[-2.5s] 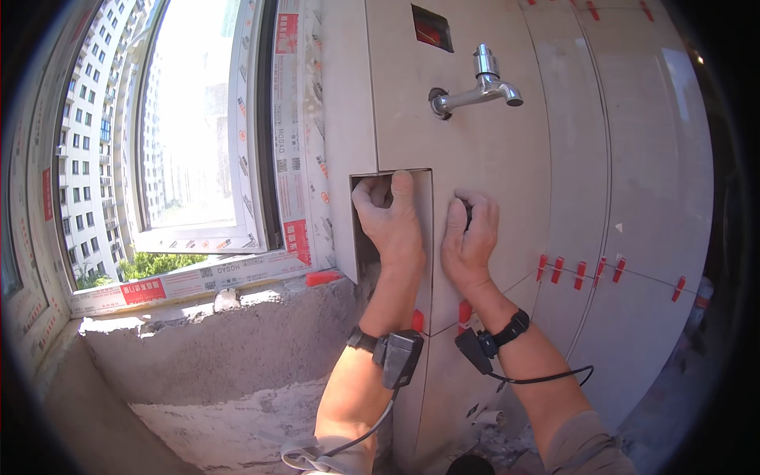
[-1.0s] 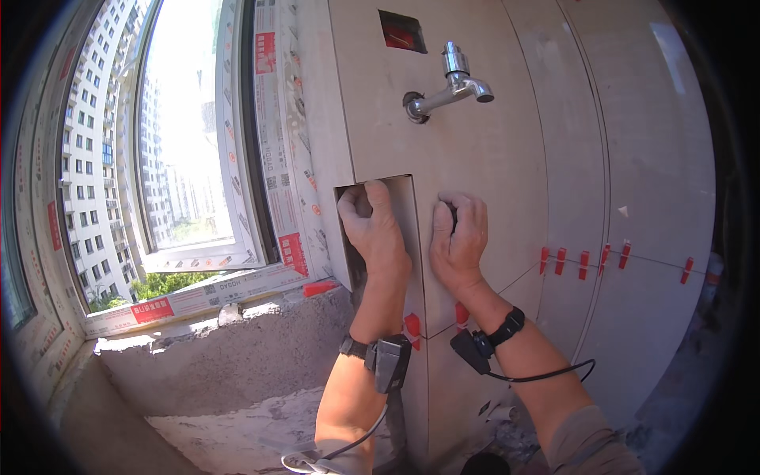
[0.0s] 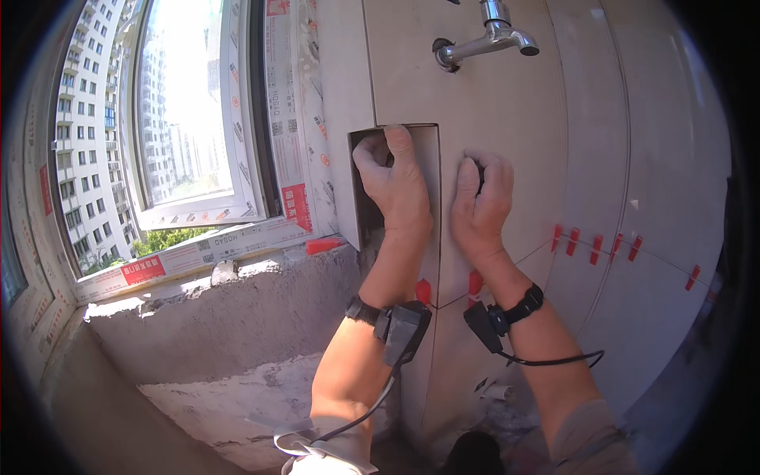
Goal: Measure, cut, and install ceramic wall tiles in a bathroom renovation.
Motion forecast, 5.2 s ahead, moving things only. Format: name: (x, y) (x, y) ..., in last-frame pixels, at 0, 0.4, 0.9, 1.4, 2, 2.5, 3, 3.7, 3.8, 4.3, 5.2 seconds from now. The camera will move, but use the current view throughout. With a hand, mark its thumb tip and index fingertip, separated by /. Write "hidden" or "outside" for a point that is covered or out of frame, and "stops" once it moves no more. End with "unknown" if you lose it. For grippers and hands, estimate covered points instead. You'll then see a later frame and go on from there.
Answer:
small beige cut tile piece: (389, 127) (389, 127) (396, 124) (398, 131) (392, 132) (391, 241) (641, 306) hidden hidden hidden hidden
left hand: (396, 120)/(384, 133) (396, 120)/(377, 134) (414, 114)/(392, 132) (415, 120)/(384, 133) (402, 130)/(373, 134) (360, 253)/(344, 223) (447, 385)/(465, 399) unknown
right hand: (466, 161)/(469, 152) (467, 159)/(470, 152) (490, 155)/(493, 147) (487, 159)/(491, 149) (478, 161)/(479, 153) (480, 182)/(476, 177) (509, 288)/(502, 299) unknown

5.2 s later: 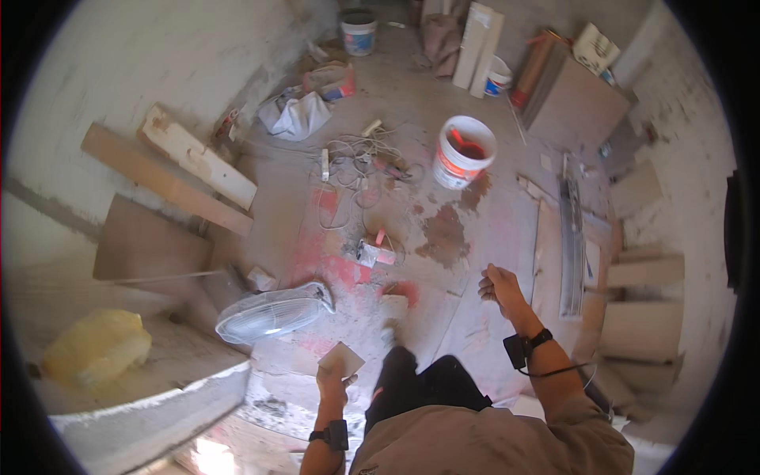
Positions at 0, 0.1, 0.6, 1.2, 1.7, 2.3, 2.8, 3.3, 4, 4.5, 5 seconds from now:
small beige cut tile piece: (341, 361) (345, 347) (386, 316) (398, 302) (394, 299) stops
red-handled electric tile saw: (375, 252) (375, 252) (375, 252) (380, 252) (390, 275) (401, 276) stops
left hand: (337, 356)/(335, 351) (343, 344)/(341, 341) (383, 311)/(384, 313) (393, 306)/(394, 307) (390, 298)/(386, 302) stops
right hand: (488, 262)/(481, 274) (480, 245)/(474, 258) (411, 216)/(416, 226) (379, 233)/(378, 235) (392, 255)/(387, 259) (405, 257)/(399, 263) (404, 260)/(398, 266) unknown

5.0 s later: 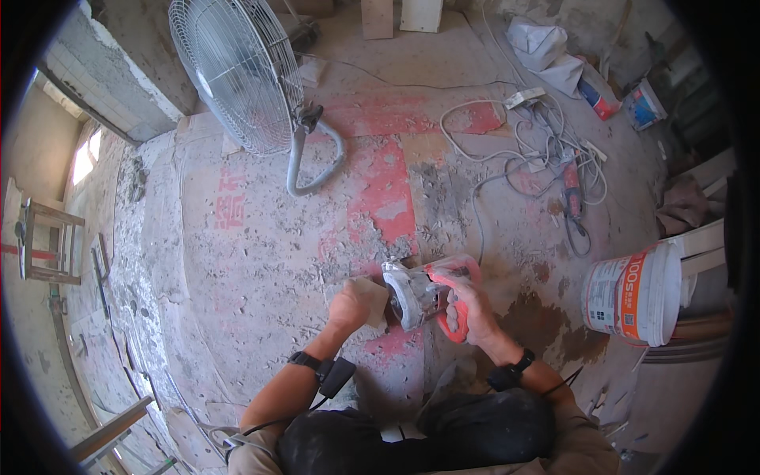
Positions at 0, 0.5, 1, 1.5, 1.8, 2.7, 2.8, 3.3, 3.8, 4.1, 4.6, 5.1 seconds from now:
small beige cut tile piece: (370, 300) (363, 301) (330, 275) (243, 384) outside hidden hidden hidden hidden hidden hidden hidden
red-handled electric tile saw: (427, 293) (428, 267) (445, 204) (409, 185) (409, 185) hidden hidden hidden hidden hidden hidden hidden
left hand: (372, 291)/(355, 285) (359, 291)/(356, 286) (322, 284)/(318, 274) (247, 401)/(231, 388) outside unknown
right hand: (460, 280)/(440, 277) (471, 248)/(449, 254) (486, 199)/(475, 211) (489, 212)/(489, 223) (201, 458)/outside unknown

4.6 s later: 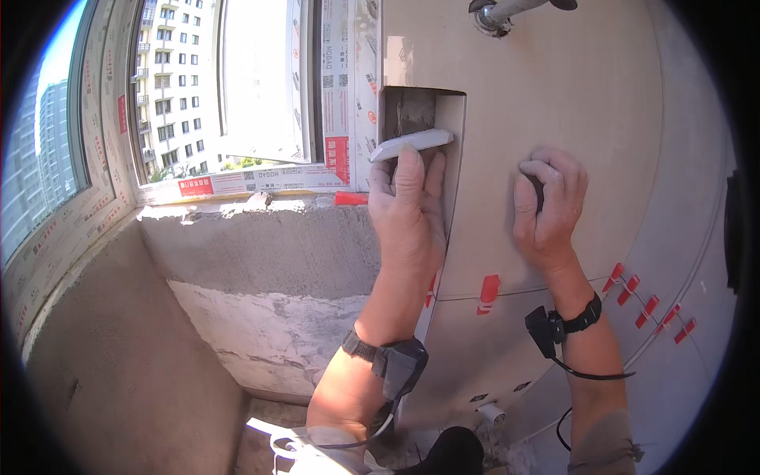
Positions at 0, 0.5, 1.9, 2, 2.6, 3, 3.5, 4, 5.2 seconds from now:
small beige cut tile piece: (411, 144) (423, 98) (429, 84) (429, 84) (429, 82) (431, 83) (433, 82) (428, 84) (427, 86)
left hand: (404, 146)/(404, 124) (430, 97)/(423, 92) (444, 81)/(430, 88) (445, 80)/(429, 88) (448, 80)/(431, 88) (451, 77)/(431, 84) (451, 75)/(433, 82) (446, 79)/(428, 86) (440, 79)/(425, 87)

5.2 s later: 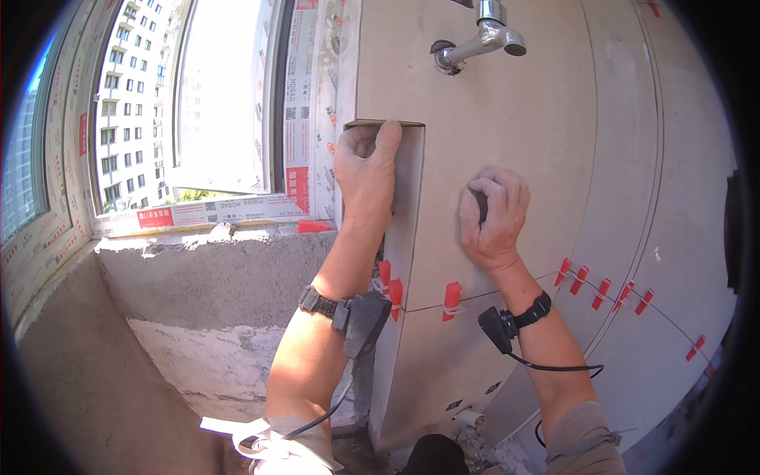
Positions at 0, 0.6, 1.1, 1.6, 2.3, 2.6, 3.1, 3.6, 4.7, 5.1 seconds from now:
small beige cut tile piece: (382, 123) (380, 124) (381, 124) (380, 122) (382, 127) (375, 150) (282, 311) outside hidden hidden
left hand: (397, 118)/(378, 124) (393, 119)/(378, 129) (394, 119)/(376, 125) (395, 119)/(377, 124) (395, 128)/(378, 131) (375, 148)/(357, 150) (264, 326)/(261, 282) outside/(332, 467) unknown
right hand: (469, 190)/(479, 182) (468, 190)/(478, 182) (468, 191)/(477, 181) (469, 190)/(479, 182) (469, 190)/(478, 182) (469, 190)/(477, 184) (498, 212)/(495, 206) unknown

